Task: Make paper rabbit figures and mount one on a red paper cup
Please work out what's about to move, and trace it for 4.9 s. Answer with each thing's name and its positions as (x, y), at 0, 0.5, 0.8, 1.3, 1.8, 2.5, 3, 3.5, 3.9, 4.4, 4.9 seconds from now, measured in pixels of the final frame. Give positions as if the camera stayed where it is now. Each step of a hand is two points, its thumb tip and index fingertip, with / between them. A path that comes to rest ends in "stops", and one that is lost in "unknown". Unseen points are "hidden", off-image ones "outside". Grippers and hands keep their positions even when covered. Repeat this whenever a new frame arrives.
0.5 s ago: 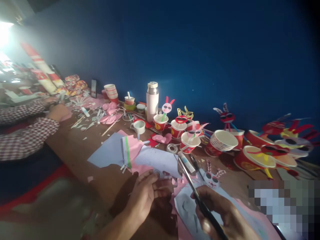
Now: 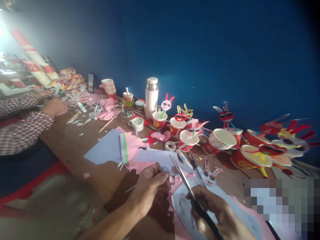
pale blue paper sheet with cut-out holes: (165, 161) (170, 154) (174, 156) (181, 160) (185, 162) (182, 162) (186, 168) (187, 171) (187, 173) (187, 176) (187, 176)
left hand: (170, 173)/(168, 175) (166, 164)/(167, 162) (170, 166)/(171, 164) (175, 176)/(174, 168) (177, 181)/(176, 171) (178, 186)/(178, 173) (179, 185)/(184, 167) (178, 186)/(182, 171) (177, 187)/(182, 172) stops
right hand: (192, 220)/(189, 208) (193, 218)/(196, 212) (192, 222)/(195, 215) (191, 219)/(190, 210) (190, 221)/(191, 210) (192, 222)/(188, 209) (190, 224)/(192, 221) (189, 228)/(190, 221) (190, 226)/(192, 220) (190, 225)/(193, 221) (189, 223)/(198, 221)

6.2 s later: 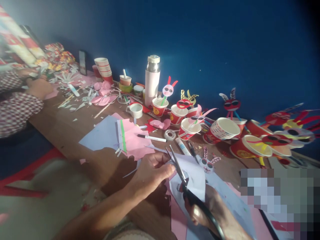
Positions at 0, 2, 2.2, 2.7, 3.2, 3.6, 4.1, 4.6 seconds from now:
black-handled scissors: (186, 188) (206, 195) (196, 197) (194, 196) (193, 196) (191, 195) (189, 194) (188, 194)
pale blue paper sheet with cut-out holes: (190, 175) (173, 178) (170, 173) (167, 167) (168, 165) (174, 161) (179, 165) (181, 163)
left hand: (175, 167)/(173, 173) (158, 156)/(159, 157) (159, 158)/(162, 155) (159, 158)/(163, 152) (160, 158)/(163, 151) (168, 168)/(172, 161) (171, 175)/(173, 168) (172, 176)/(174, 171)
right hand: (191, 209)/(184, 204) (215, 239)/(199, 218) (199, 215)/(189, 204) (187, 196)/(187, 203) (188, 195)/(186, 201) (187, 196)/(182, 201) (186, 219)/(182, 208) (188, 222)/(184, 207)

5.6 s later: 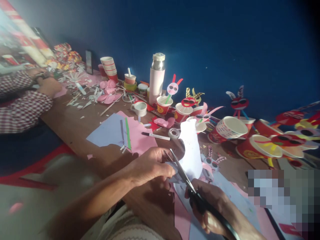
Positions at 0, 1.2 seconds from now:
pale blue paper sheet with cut-out holes: (190, 155) (185, 159)
right hand: (199, 215)/(188, 203) (192, 217)/(189, 205)

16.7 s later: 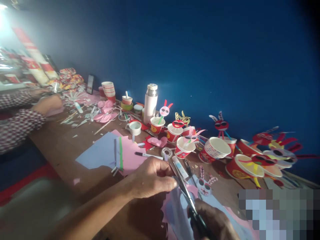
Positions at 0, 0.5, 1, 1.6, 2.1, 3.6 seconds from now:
black-handled scissors: hidden hidden hidden (207, 200) (207, 207) (200, 214)
pale blue paper sheet with cut-out holes: (178, 212) (177, 205) (170, 191) (160, 195) stops
small pale blue paper cutout: hidden hidden (162, 153) (151, 148) (171, 164) hidden
left hand: (176, 186)/(171, 189) (172, 177)/(171, 182) (161, 154)/(161, 162) (153, 148)/(151, 154) (173, 164)/(171, 173) (187, 186)/(186, 194)

